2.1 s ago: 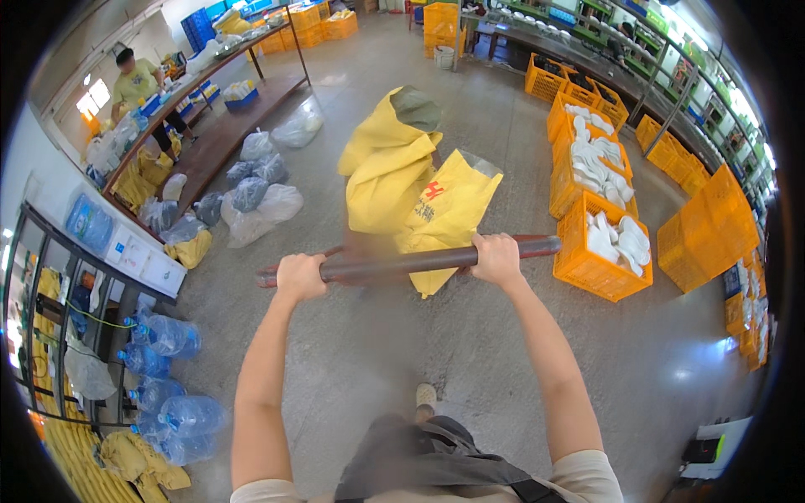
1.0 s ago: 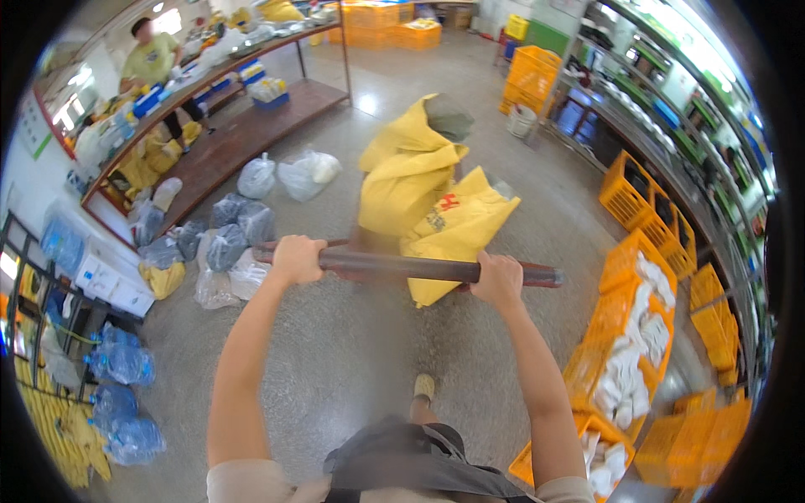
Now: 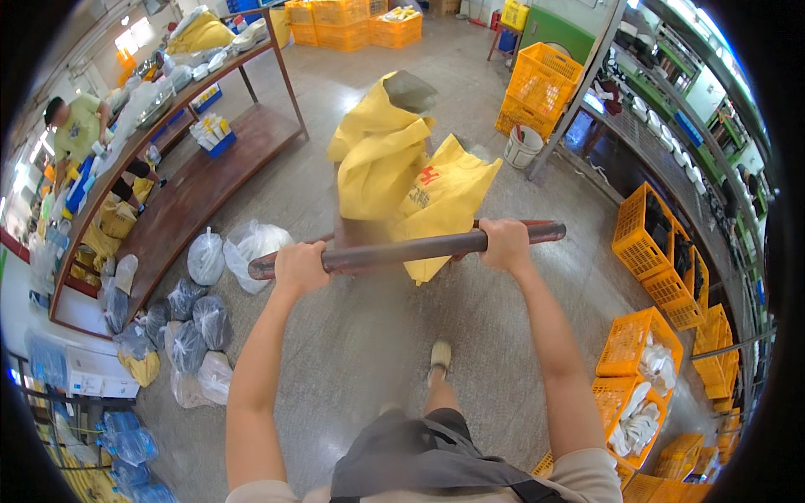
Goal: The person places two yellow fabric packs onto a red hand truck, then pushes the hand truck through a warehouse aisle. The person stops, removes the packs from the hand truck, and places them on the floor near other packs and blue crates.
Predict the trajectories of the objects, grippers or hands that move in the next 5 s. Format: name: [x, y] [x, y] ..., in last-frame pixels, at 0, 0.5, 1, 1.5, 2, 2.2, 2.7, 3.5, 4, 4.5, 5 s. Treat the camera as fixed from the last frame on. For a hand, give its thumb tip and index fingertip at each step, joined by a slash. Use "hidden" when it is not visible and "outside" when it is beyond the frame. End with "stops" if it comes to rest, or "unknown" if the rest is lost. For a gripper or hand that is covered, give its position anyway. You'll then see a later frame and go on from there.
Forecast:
red hand truck: [367, 234] [420, 94] [417, 43] [424, 21] [412, 4] outside outside outside outside outside outside
left hand: [323, 269]/[323, 254] [393, 117]/[388, 113] [401, 58]/[398, 54] [410, 32]/[408, 29] [404, 11]/[402, 8] [401, 6]/[398, 3] outside outside outside outside [267, 2]/[264, 2]
right hand: [481, 247]/[487, 236] [490, 106]/[491, 99] [470, 49]/[468, 45] [458, 26]/[457, 23] [442, 7]/[441, 3] [435, 1]/outside outside outside outside outside outside

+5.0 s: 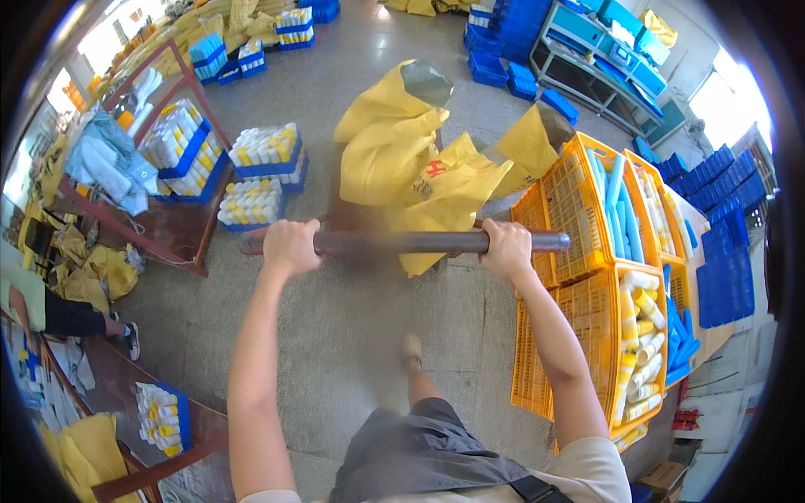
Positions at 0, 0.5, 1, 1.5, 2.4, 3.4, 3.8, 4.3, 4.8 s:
red hand truck: [367, 220] [370, 151] [372, 102] [370, 71] [375, 40] [389, 28] [392, 22] [399, 20] [399, 20]
left hand: [320, 251]/[309, 238] [338, 106]/[334, 99] [349, 45]/[347, 41] [348, 17]/[348, 14] outside outside outside outside outside
right hand: [481, 249]/[488, 234] [456, 109]/[458, 101] [430, 50]/[437, 44] [416, 21]/[418, 17] outside outside outside [477, 4]/[479, 4] [474, 3]/[474, 4]

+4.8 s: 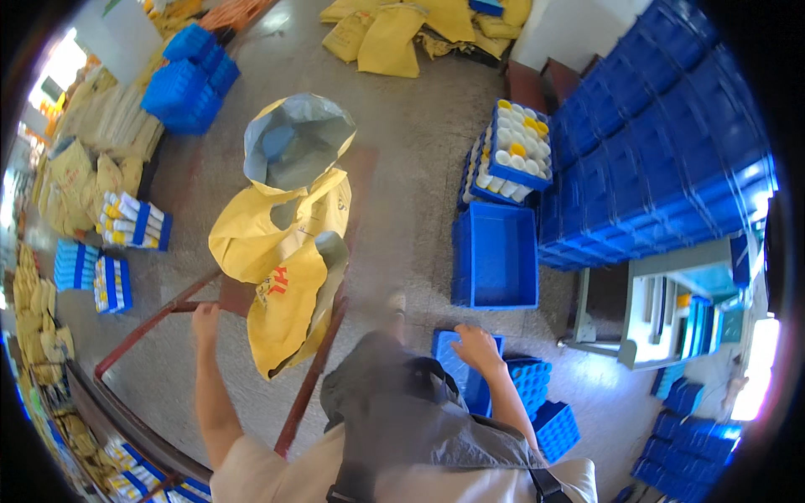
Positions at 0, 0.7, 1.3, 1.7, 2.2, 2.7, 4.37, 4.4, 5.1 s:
open yellow sack with grey lining: [298, 148] [298, 148] [291, 180] [289, 158] [291, 133] [302, 44] [451, 121] [449, 118] [456, 120]
left hand: [217, 307]/[215, 308] [321, 199]/[331, 215] [319, 179]/[322, 179] [336, 140]/[340, 148] [313, 96]/[319, 99] [364, 0]/[366, 3] [453, 66]/[451, 64] [451, 63]/[449, 62] [409, 34]/[409, 37]
right hand: [453, 346]/[458, 334] [448, 164]/[449, 158] [322, 83]/[306, 77] [279, 101]/[252, 94] [291, 53]/[297, 52] outside [305, 78]/[297, 84] [302, 86]/[292, 94] [306, 123]/[304, 126]

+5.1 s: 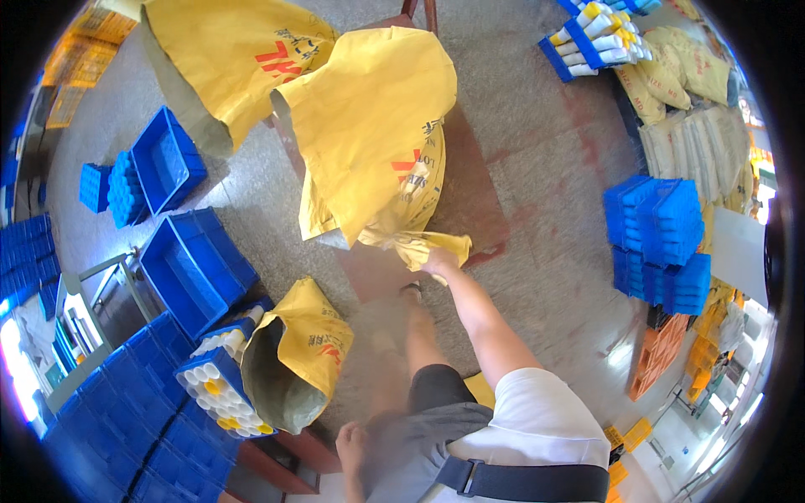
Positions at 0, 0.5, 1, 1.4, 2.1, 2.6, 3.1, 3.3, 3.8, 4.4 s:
tied yellow sack: [405, 214] [398, 206] [349, 238] [315, 277] [251, 256] stops
crumpled yellow sack: [371, 123] [371, 123] [371, 123] [371, 123] [371, 123] [386, 181] [396, 180] [412, 185] [438, 314] [438, 295]
left hand: [358, 429]/[360, 426] [316, 397]/[321, 391] [338, 308]/[351, 307] [319, 315]/[335, 308] [182, 328]/[180, 327] [356, 280]/[349, 279] [374, 271]/[375, 274] [388, 287]/[385, 284] [394, 407]/[397, 397] [402, 391]/[403, 388]
right hand: [425, 262]/[430, 258] [410, 266]/[414, 260] [355, 351]/[364, 327] [269, 380]/[275, 362] [276, 321]/[299, 311] [396, 253]/[412, 251] [436, 240]/[440, 236] [485, 228]/[482, 213] [514, 302]/[496, 281] [502, 252]/[494, 238]

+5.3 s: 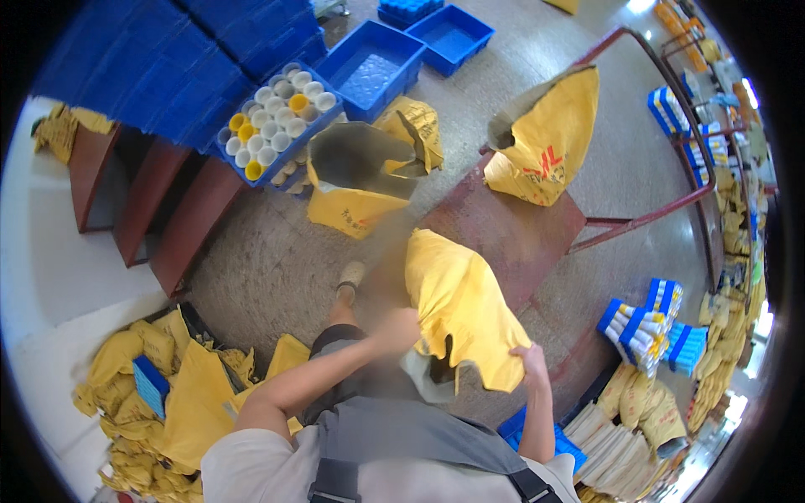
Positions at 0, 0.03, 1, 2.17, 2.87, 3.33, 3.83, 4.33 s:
crumpled yellow sack: [462, 312] [458, 313] [283, 336] [288, 255] stops
left hand: [416, 326]/[414, 326] [409, 331]/[406, 330] [240, 392]/[243, 391] [323, 312]/[319, 313] [469, 347]/[466, 346] [599, 322]/[594, 323] [642, 286]/[637, 285] [685, 204]/[682, 205]
right hand: [511, 351]/[509, 338] [506, 355]/[505, 343] [315, 366]/[316, 355] [374, 438]/[373, 436] outside [708, 430]/[706, 434] [726, 294]/[728, 298] [676, 259]/[676, 262]

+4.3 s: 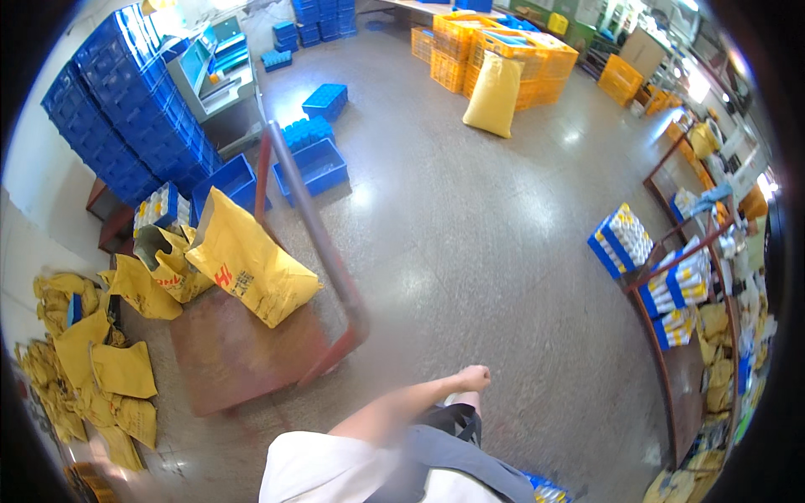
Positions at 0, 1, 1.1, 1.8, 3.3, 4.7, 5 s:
red hand truck: [258, 333] [258, 333] [258, 333] [258, 333] [189, 226] [217, 219] [231, 217]
yellow sack with red logo: [249, 262] [249, 262] [249, 262] [249, 262] [240, 268] [216, 231] [221, 215]
left hand: [483, 383]/[483, 383] [403, 127]/[401, 131] [392, 128]/[391, 131] [358, 184]/[364, 187] [262, 178]/[270, 172] [304, 192]/[309, 191] [320, 199]/[326, 198]
right hand: [493, 462]/[493, 466] [451, 156]/[452, 158] [444, 156]/[446, 158] [247, 150]/[245, 154] [237, 269]/[239, 278] [198, 209]/[200, 217] [209, 196]/[209, 200]

